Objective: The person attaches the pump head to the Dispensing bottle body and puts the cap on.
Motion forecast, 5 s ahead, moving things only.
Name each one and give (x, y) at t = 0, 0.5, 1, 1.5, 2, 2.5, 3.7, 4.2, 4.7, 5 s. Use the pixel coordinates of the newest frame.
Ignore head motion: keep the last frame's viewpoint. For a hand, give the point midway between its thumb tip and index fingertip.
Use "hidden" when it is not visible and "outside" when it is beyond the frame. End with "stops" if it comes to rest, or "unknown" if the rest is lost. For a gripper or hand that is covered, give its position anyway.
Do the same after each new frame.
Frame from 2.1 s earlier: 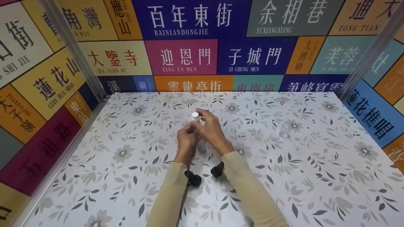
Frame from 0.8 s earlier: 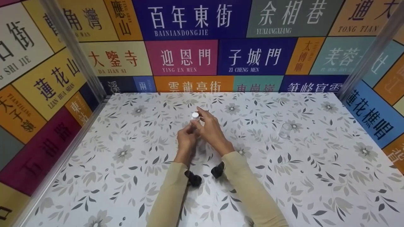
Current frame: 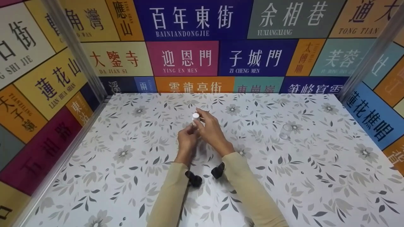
right hand: (200, 112) (199, 113) (199, 114) (199, 114) (199, 114) (204, 115) (242, 115) (259, 116) (276, 118) (284, 118)

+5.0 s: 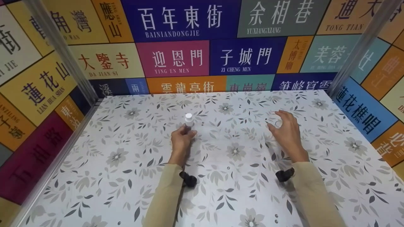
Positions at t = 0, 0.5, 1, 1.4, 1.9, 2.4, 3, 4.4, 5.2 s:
clear plastic cap: (277, 127) (277, 127) (277, 127) (277, 127) (278, 127) (278, 127) (279, 125) (277, 115) (265, 107)
right hand: (275, 115) (283, 118) (283, 122) (282, 123) (281, 123) (281, 124) (281, 121) (278, 112) (268, 105)

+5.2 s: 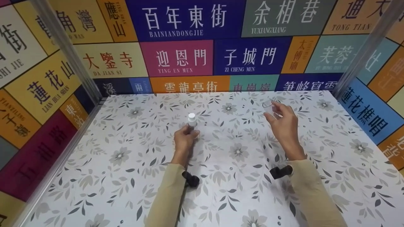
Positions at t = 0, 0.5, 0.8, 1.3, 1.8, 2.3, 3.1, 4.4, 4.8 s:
clear plastic cap: (270, 108) (258, 104) (251, 104) (240, 103) (227, 100) (213, 102) (201, 106) (193, 110) (192, 112)
right hand: (272, 105) (264, 104) (258, 103) (245, 102) (233, 100) (219, 100) (209, 100) (195, 105) (195, 107)

